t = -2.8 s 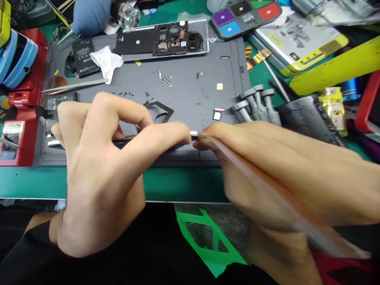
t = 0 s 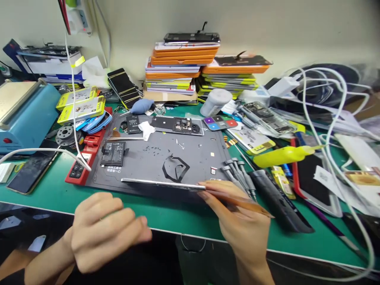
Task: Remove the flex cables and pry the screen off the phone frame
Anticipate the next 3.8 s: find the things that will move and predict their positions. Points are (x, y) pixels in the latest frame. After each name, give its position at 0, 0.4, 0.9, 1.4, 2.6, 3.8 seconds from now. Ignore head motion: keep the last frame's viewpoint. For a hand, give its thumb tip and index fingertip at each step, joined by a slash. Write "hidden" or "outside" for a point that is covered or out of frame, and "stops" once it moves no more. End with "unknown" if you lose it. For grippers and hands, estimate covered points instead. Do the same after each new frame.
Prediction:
black smartphone with silver frame: (163, 184) (176, 184) (175, 174) (171, 170) stops
orange and grey plastic pry card: (237, 201) (232, 198) (234, 181) (225, 165) (228, 159) (222, 159)
yellow squeeze bottle with needle tip: (282, 156) (282, 156) (282, 156) (293, 151) (245, 199) (351, 180)
left hand: (139, 217)/(133, 222) (159, 201)/(175, 188) (151, 179)/(178, 169) (148, 169)/(175, 162) (155, 170)/(177, 161) (161, 172)/(178, 158)
right hand: (201, 189)/(200, 190) (201, 184)/(200, 181) (320, 204)/(307, 185) (285, 152)/(301, 144) (229, 203)/(235, 179) (333, 179)/(368, 166)

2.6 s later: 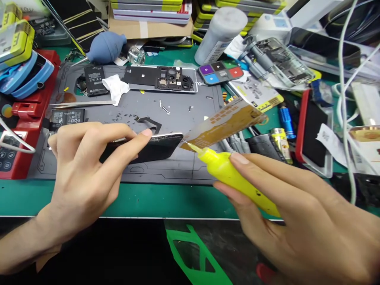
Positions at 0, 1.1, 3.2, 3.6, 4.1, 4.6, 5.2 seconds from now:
black smartphone with silver frame: (142, 148) (139, 147) (153, 150) (150, 154) (133, 181) hidden hidden
orange and grey plastic pry card: (224, 124) (215, 126) (208, 149) (201, 151) (218, 210) hidden hidden
yellow squeeze bottle with needle tip: (240, 180) (370, 137) (305, 113) stops
left hand: (119, 152)/(146, 135) (127, 153)/(146, 132) (132, 161)/(147, 142) (130, 166)/(153, 149) (115, 169)/(111, 174) unknown
right hand: (214, 182)/(235, 157) (354, 138)/outside (177, 153)/(180, 155) (175, 157)/(176, 160) (184, 201)/(180, 212) unknown

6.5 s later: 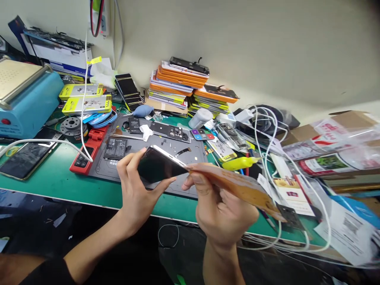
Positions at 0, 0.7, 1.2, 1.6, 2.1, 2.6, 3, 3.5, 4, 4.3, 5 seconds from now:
black smartphone with silver frame: (160, 165) (168, 163) (178, 159) (174, 161) (181, 158) (176, 157) (180, 159) (180, 160) stops
orange and grey plastic pry card: (236, 186) (231, 175) (233, 173) (239, 173) (240, 164) (231, 155) (235, 163) (238, 169) (227, 180) (228, 182) (227, 185)
left hand: (173, 177)/(142, 149) (158, 168)/(171, 159) (164, 164)/(174, 159) (167, 168)/(172, 164) (163, 165)/(177, 162) (167, 164)/(174, 156) (164, 161)/(175, 153) (162, 164)/(175, 153) (162, 162)/(175, 153) (161, 164)/(175, 155) (159, 164)/(175, 156)
right hand: (190, 176)/(189, 167) (186, 171)/(180, 165) (196, 168)/(188, 161) (195, 167)/(183, 160) (199, 163)/(194, 159) (192, 157)/(188, 157) (190, 161)/(190, 165) (188, 163)/(187, 165) (189, 165)/(183, 160) (188, 167)/(181, 162) (183, 167)/(178, 161)

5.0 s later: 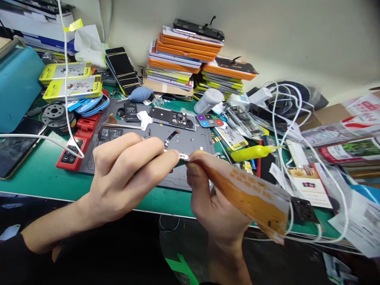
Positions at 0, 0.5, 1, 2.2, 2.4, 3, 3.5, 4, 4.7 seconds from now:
black smartphone with silver frame: (180, 159) (180, 158) (180, 156) (176, 152) (178, 148) (177, 154) (178, 155) (178, 155) (165, 149)
orange and grey plastic pry card: (246, 190) (243, 192) (227, 197) (255, 168) (250, 163) (248, 174) (247, 184) (243, 186) (223, 149)
left hand: (155, 160)/(174, 152) (156, 158)/(173, 150) (157, 159)/(175, 152) (161, 162)/(170, 147) (164, 157)/(170, 144) (163, 161)/(169, 148) (161, 160)/(170, 150) (162, 160)/(170, 150) (151, 158)/(165, 140)
right hand: (185, 163)/(178, 157) (183, 166)/(180, 158) (182, 169)/(179, 158) (186, 158)/(187, 152) (185, 156)/(186, 151) unknown

